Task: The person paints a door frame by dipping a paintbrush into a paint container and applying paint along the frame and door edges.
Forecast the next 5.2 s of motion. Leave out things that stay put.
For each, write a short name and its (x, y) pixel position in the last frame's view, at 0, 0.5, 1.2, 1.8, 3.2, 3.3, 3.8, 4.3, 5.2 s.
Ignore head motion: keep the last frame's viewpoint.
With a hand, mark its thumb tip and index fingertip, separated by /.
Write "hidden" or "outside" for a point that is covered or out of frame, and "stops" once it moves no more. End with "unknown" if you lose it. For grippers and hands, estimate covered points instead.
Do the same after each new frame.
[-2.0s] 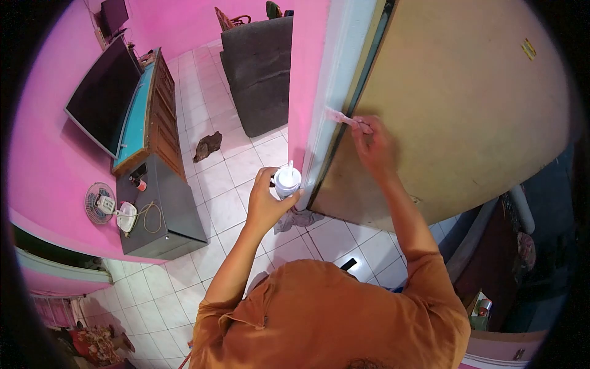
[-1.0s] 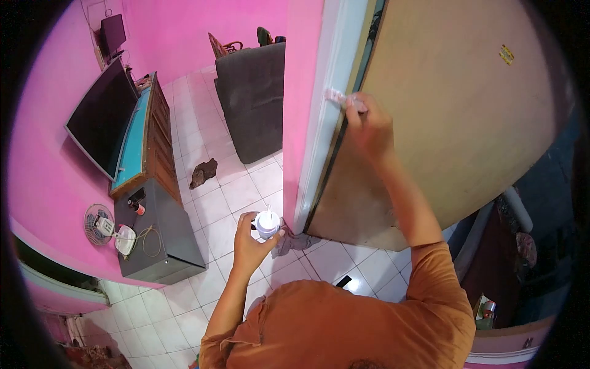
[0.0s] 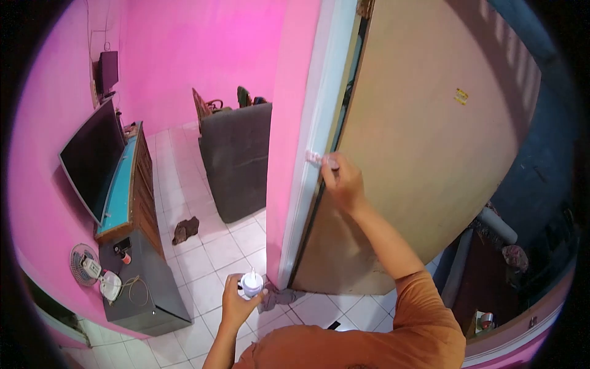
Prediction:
small paintbrush: (322, 161) (358, 45) (370, 6) outside (320, 288) (312, 305) (304, 359) outside outside
small paint can with stirrer: (252, 285) (235, 294) (221, 281) (232, 264) (239, 269) (234, 272) (247, 304) (252, 348) outside
left hand: (265, 292)/(246, 279) (249, 302)/(230, 288) (234, 289)/(215, 274) (246, 272)/(227, 259) (240, 284)/(243, 263) (234, 286)/(236, 268) (243, 317)/(253, 298) (248, 358)/(258, 339) outside
right hand: (325, 161)/(328, 159) (371, 46)/(374, 47) outside/(385, 5) outside (323, 304)/(326, 302) (314, 320)/(317, 316) outside/(302, 367) outside unknown

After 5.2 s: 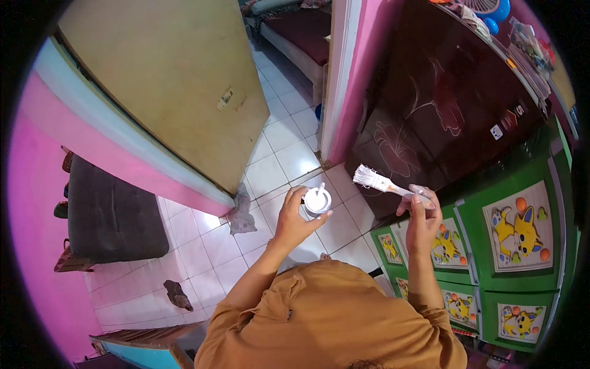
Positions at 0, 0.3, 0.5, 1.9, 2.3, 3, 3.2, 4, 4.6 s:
small paintbrush: (394, 188) (369, 175) (331, 152) (280, 51) (305, 39) (301, 32) (298, 32) (312, 40) (317, 35)
small paint can with stirrer: (317, 203) (299, 190) (273, 172) (273, 80) (292, 66) (287, 54) (287, 52) (290, 39) (293, 36)
left hand: (327, 214)/(308, 189) (309, 200)/(292, 174) (283, 184)/(266, 156) (280, 87)/(273, 70) (294, 75)/(291, 59) (288, 61)/(288, 46) (289, 60)/(288, 45) (292, 47)/(293, 33) (294, 41)/(295, 31)
right hand: (413, 195)/(410, 188) (394, 181)/(393, 173) (355, 153)/(356, 149) (284, 47)/(287, 47) (310, 34)/(314, 35) (307, 26)/(311, 28) (304, 25)/(308, 27) (332, 35)/(328, 39) (331, 39)/(329, 39)

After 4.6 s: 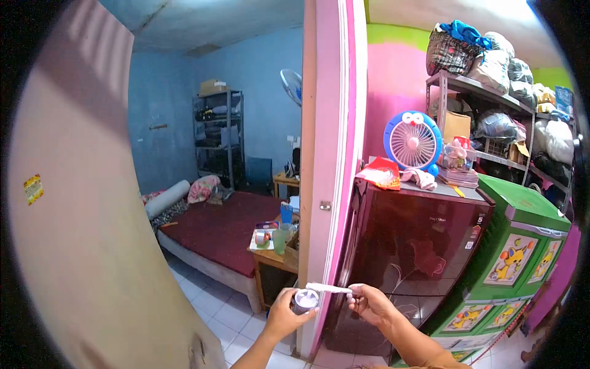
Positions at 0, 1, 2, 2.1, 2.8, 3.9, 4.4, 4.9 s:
small paintbrush: (332, 289) (323, 278) (363, 14) (360, 4) hidden hidden hidden hidden
small paint can with stirrer: (305, 302) (295, 304) (276, 308) (274, 307) (271, 290) (258, 273) stops
left hand: (317, 309)/(300, 292) (310, 311)/(290, 295) (289, 316)/(272, 301) (287, 314)/(271, 300) (280, 298)/(271, 283) (263, 280)/(260, 267) stops
right hand: (354, 288)/(349, 288) (346, 276)/(340, 279) (372, 21)/(374, 24) (367, 11)/(371, 13) outside outside outside outside

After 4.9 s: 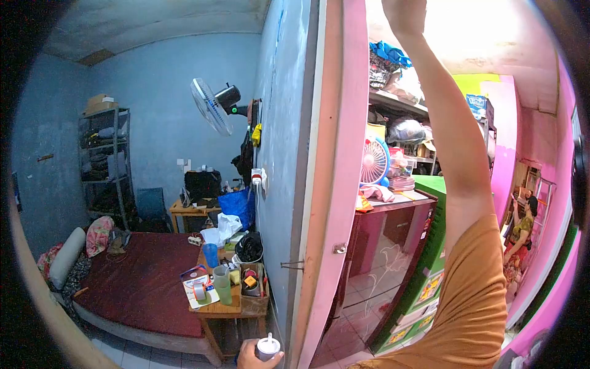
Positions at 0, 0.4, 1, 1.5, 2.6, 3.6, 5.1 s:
small paintbrush: hidden hidden (378, 0) hidden hidden outside hidden
small paint can with stirrer: (267, 349) (271, 348) (271, 350) (272, 351) (280, 351) stops
left hand: (281, 354)/(263, 342) (284, 354)/(266, 341) (285, 355)/(266, 343) (287, 355)/(268, 343) (294, 356)/(277, 344) stops

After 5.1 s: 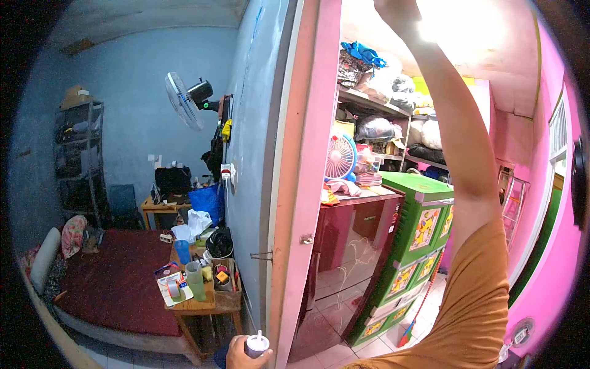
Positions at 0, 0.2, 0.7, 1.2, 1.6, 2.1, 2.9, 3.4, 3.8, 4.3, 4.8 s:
small paintbrush: hidden hidden hidden hidden hidden (387, 199) (350, 308) (349, 307) (364, 303) (372, 307) (380, 290)
small paint can with stirrer: (256, 347) (259, 345) (257, 347) (256, 344) (265, 344) (284, 342) (325, 328) (330, 326) (335, 324) (347, 319) (346, 312)
left hand: (271, 351)/(252, 338) (274, 351)/(254, 338) (271, 352)/(253, 339) (271, 350)/(253, 338) (279, 352)/(258, 336) (297, 352)/(279, 333) (335, 337)/(320, 318) (340, 335)/(327, 316) (345, 332)/(332, 315) (357, 327)/(342, 310) (355, 321)/(342, 304)
right hand: outside outside outside outside outside (413, 205)/(409, 196) (360, 302)/(359, 298) (357, 303)/(355, 299) (375, 296)/(373, 296) (391, 298)/(386, 305) (404, 285)/(396, 290)

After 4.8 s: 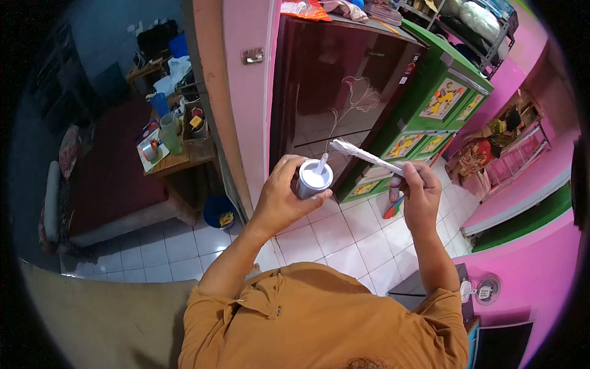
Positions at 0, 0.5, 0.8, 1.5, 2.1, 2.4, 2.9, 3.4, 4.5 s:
small paintbrush: (371, 159) (469, 31) hidden hidden hidden hidden hidden hidden hidden
small paint can with stirrer: (314, 178) (307, 187) (293, 201) (269, 202) (260, 200) (256, 201) stops
left hand: (326, 195)/(310, 165) (320, 207)/(306, 175) (305, 218)/(293, 190) (284, 218)/(273, 190) (272, 211)/(260, 189) (269, 213)/(256, 188) (266, 215)/(254, 188) stops
right hand: (407, 164)/(394, 166) (518, 63)/(497, 64) unknown

